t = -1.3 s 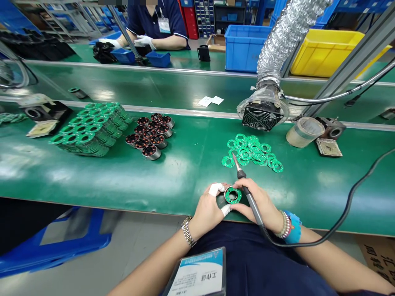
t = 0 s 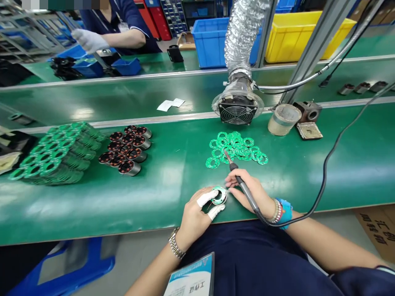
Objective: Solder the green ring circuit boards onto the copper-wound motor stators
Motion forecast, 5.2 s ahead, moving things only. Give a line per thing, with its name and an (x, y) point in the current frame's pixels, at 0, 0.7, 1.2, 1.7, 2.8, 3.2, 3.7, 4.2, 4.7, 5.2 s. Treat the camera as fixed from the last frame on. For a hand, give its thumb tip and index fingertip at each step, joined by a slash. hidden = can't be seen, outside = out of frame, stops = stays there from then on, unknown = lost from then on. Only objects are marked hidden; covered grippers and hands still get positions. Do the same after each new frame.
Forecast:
black soldering iron: (245, 188) (240, 189) (241, 194) (236, 200) (237, 195) (230, 194) (228, 196) (251, 205) (256, 204) (255, 203)
left hand: (221, 206)/(219, 193) (220, 207)/(218, 194) (221, 206)/(220, 193) (222, 205)/(221, 193) (217, 197)/(214, 198) (215, 200)/(211, 199) (215, 200)/(212, 199) (211, 197)/(209, 199) stops
right hand: (230, 190)/(228, 178) (229, 192)/(224, 176) (232, 193)/(226, 185) (230, 197)/(219, 191) (221, 201)/(215, 187) (216, 195)/(209, 188) (217, 196)/(209, 188) (232, 200)/(224, 194) (234, 203)/(224, 202) (236, 201)/(225, 197)

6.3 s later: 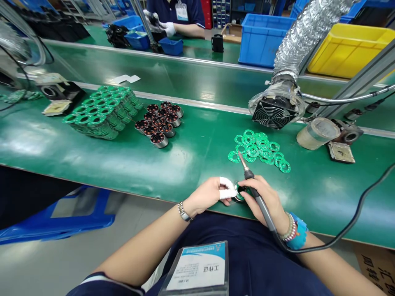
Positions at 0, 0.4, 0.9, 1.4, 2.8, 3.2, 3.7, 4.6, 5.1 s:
black soldering iron: (259, 201) (250, 197) (285, 209) (294, 208) (259, 197) (256, 204) (293, 219) (299, 219) (342, 178)
left hand: (240, 195)/(236, 194) (238, 192)/(235, 195) (236, 193)/(233, 195) (236, 193)/(233, 196) (241, 195)/(236, 194) (238, 194)/(235, 196) (238, 193)/(234, 195) (235, 193)/(233, 195) (229, 179)/(228, 178)
right hand: (244, 194)/(239, 184) (240, 190)/(233, 182) (263, 199)/(256, 189) (265, 201)/(256, 197) (245, 191)/(240, 183) (245, 194)/(238, 187) (267, 208)/(256, 202) (275, 211)/(264, 202) (319, 163)/(319, 152)

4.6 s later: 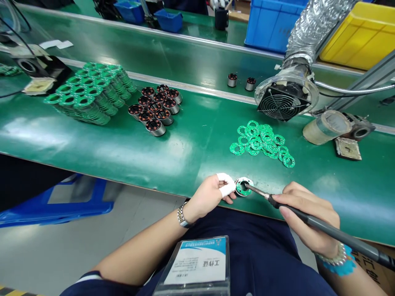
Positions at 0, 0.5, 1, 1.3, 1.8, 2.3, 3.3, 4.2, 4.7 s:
black soldering iron: (310, 220) (355, 176) (339, 182) (314, 185) (301, 178) (357, 128) hidden (298, 218) (298, 218)
left hand: (237, 187)/(235, 189) (232, 172)/(230, 171) (214, 148)/(215, 145) (199, 130)/(201, 125) (207, 122)/(205, 118) outside outside (223, 183)/(226, 181) (221, 181)/(225, 179)
right hand: (282, 209)/(271, 200) (330, 159)/(332, 147) (318, 169)/(319, 158) (295, 175)/(295, 166) (285, 173)/(284, 163) (338, 113)/(338, 94) unknown

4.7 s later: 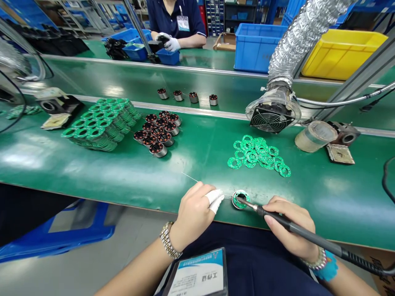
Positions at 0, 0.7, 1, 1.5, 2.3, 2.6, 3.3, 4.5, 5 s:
black soldering iron: (294, 229) (298, 225) (279, 216) (322, 195) (291, 227) (292, 229) hidden (261, 206) (260, 209)
piece of solder wire: (197, 182) (197, 180) (214, 179) (293, 163) (287, 162) stops
left hand: (221, 197)/(224, 195) (221, 197)/(225, 193) (238, 204)/(245, 203) (226, 194)/(226, 190) (234, 198)/(232, 201) (234, 198)/(232, 200) (233, 198)/(232, 201) (236, 207)/(232, 204) (231, 203)/(233, 202)
right hand: (267, 215)/(262, 213) (271, 215)/(267, 207) (260, 207)/(256, 203) (311, 185)/(310, 176) (267, 217)/(256, 211) (269, 218)/(259, 212) unknown

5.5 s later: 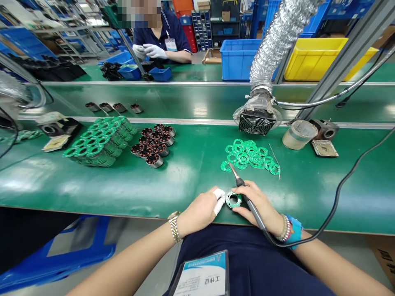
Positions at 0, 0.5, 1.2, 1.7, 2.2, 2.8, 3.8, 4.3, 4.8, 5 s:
black soldering iron: (251, 206) (251, 206) (251, 207) (253, 203) (252, 208) (252, 208) (260, 202) (252, 205) stops
left hand: (223, 201)/(224, 206) (220, 205)/(222, 204) (233, 200)/(227, 204) (228, 198)/(225, 200) (226, 199)/(226, 204) (227, 199)/(224, 205) (228, 200)/(231, 197) (228, 197)/(226, 207) (226, 200)/(225, 206) (227, 197)/(226, 204)
right hand: (235, 208)/(233, 193) (235, 209)/(233, 194) (235, 209)/(233, 195) (238, 206)/(234, 191) (237, 206)/(234, 194) (237, 207)/(234, 195) (243, 203)/(240, 188) (238, 204)/(235, 193) (238, 205)/(234, 196) (237, 205)/(234, 196)

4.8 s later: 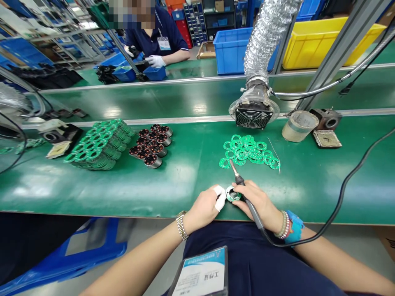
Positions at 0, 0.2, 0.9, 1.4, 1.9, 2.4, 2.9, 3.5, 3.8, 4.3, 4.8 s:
black soldering iron: (249, 204) (249, 204) (249, 204) (253, 200) (284, 177) (284, 164) (281, 166) (251, 190) (256, 194) (249, 190) (266, 197)
stator topped with green ring board: (233, 193) (234, 193) (237, 193) (237, 192) (215, 130) (209, 98) (177, 106) stops
copper-wound stator: (152, 162) (152, 162) (152, 162) (152, 162) (152, 162) (152, 162) (152, 162) (181, 181) (214, 190) (222, 193) (221, 195)
green ring circuit board: hidden hidden hidden hidden hidden (271, 156) (271, 158) (245, 185) (244, 186) (240, 184) (242, 188)
left hand: (225, 197)/(224, 203) (225, 194)/(225, 201) (227, 195)/(224, 200) (232, 195)/(227, 189) (223, 150)/(216, 141) (211, 114)/(203, 104) (147, 166)/(142, 152) (189, 183)/(184, 184) (218, 203)/(214, 182) (225, 204)/(222, 188) (222, 203)/(227, 187)
right hand: (236, 201)/(232, 193) (236, 202)/(232, 193) (236, 201)/(233, 194) (239, 200)/(237, 188) (265, 176)/(268, 163) (273, 164)/(275, 150) (270, 165)/(267, 153) (245, 191)/(239, 183) (249, 193)/(241, 183) (238, 188)/(234, 178) (251, 192)/(246, 187)

